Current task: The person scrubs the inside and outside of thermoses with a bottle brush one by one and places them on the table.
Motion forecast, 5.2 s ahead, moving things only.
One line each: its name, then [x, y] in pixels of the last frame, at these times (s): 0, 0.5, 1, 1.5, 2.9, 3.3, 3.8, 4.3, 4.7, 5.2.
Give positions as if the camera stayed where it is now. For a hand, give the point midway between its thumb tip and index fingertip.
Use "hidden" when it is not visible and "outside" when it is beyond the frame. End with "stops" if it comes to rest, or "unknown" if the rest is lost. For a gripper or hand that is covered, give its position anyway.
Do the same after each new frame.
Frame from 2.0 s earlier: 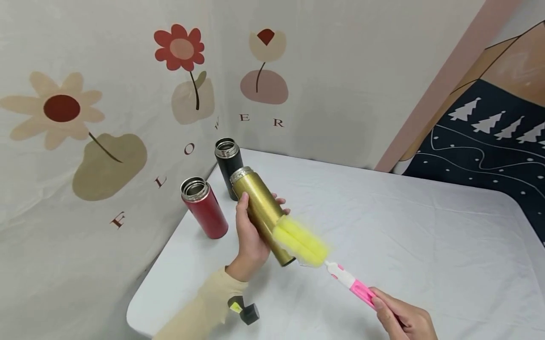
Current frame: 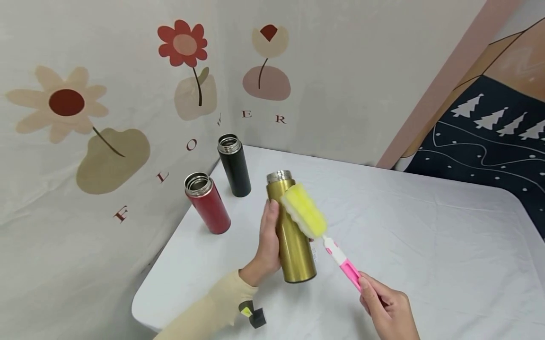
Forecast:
gold thermos: [291, 228] [293, 234] [269, 207] [283, 219] [267, 203] [288, 223] [292, 224] [267, 198] [279, 212] [285, 229]
yellow sponge bottle brush with pink handle: [333, 249] [330, 242] [335, 268] [332, 261] [332, 272] [331, 250] [331, 238] [327, 266] [329, 261] [325, 234]
left hand: [274, 197] [281, 204] [253, 180] [264, 190] [253, 178] [276, 200] [284, 203] [251, 175] [268, 189] [281, 206]
right hand: [352, 279] [347, 273] [356, 297] [354, 290] [354, 298] [352, 279] [346, 269] [347, 294] [347, 288] [342, 263]

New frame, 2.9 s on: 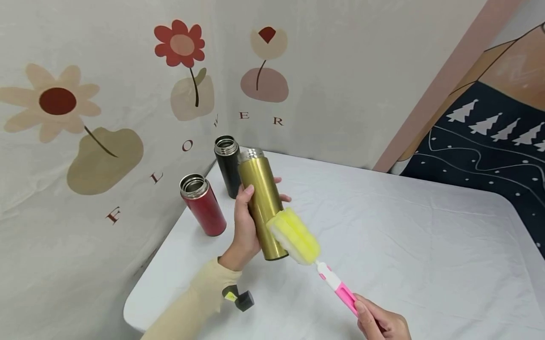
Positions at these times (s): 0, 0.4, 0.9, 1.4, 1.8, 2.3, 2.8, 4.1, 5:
gold thermos: [263, 205] [284, 225] [288, 227] [263, 200] [276, 215] [281, 231] [269, 206] [283, 228] [257, 197]
yellow sponge bottle brush with pink handle: [328, 275] [327, 253] [327, 241] [322, 269] [325, 264] [321, 236] [315, 250] [320, 234] [320, 273]
left hand: [249, 180] [273, 202] [280, 205] [247, 177] [264, 191] [278, 208] [255, 186] [281, 214] [245, 180]
right hand: [349, 302] [347, 282] [342, 272] [343, 297] [343, 291] [338, 266] [331, 279] [334, 265] [335, 303]

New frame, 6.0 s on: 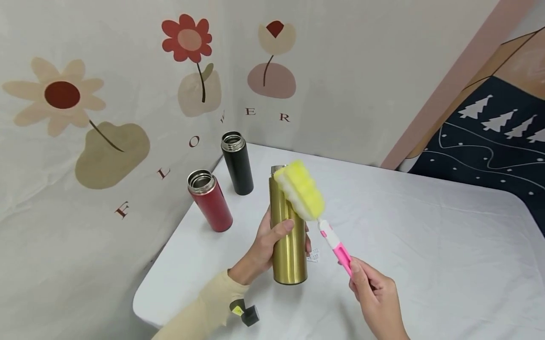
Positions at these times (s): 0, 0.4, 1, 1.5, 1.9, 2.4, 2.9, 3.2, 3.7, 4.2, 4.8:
gold thermos: [288, 226] [285, 218] [251, 186] [235, 180] [233, 176] [242, 183] [244, 181] [244, 182] [246, 186] [245, 183] [252, 188]
yellow sponge bottle brush with pink handle: [329, 234] [327, 235] [335, 258] [342, 249] [329, 260] [344, 249] [330, 264] [347, 261] [334, 259] [342, 267] [333, 257]
left hand: [288, 212] [278, 204] [241, 171] [222, 160] [226, 163] [236, 173] [239, 171] [238, 172] [239, 175] [241, 174] [250, 179]
right hand: [343, 266] [339, 266] [357, 287] [364, 274] [354, 283] [367, 275] [359, 290] [376, 289] [361, 283] [371, 293] [358, 281]

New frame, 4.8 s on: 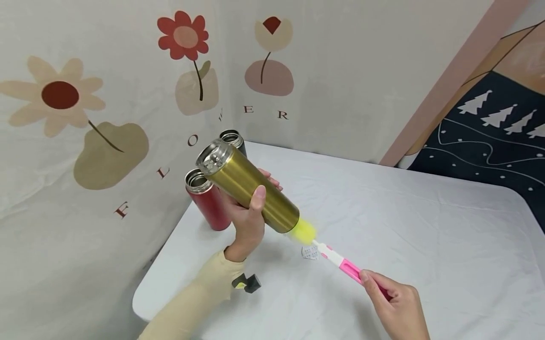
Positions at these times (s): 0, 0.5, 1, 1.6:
gold thermos: [249, 186] [242, 203] [204, 228] [189, 227]
yellow sponge bottle brush with pink handle: [330, 254] [345, 258] [366, 222] [349, 216]
left hand: [247, 178] [241, 195] [199, 220] [183, 218]
right hand: [356, 278] [367, 288] [384, 256] [367, 244]

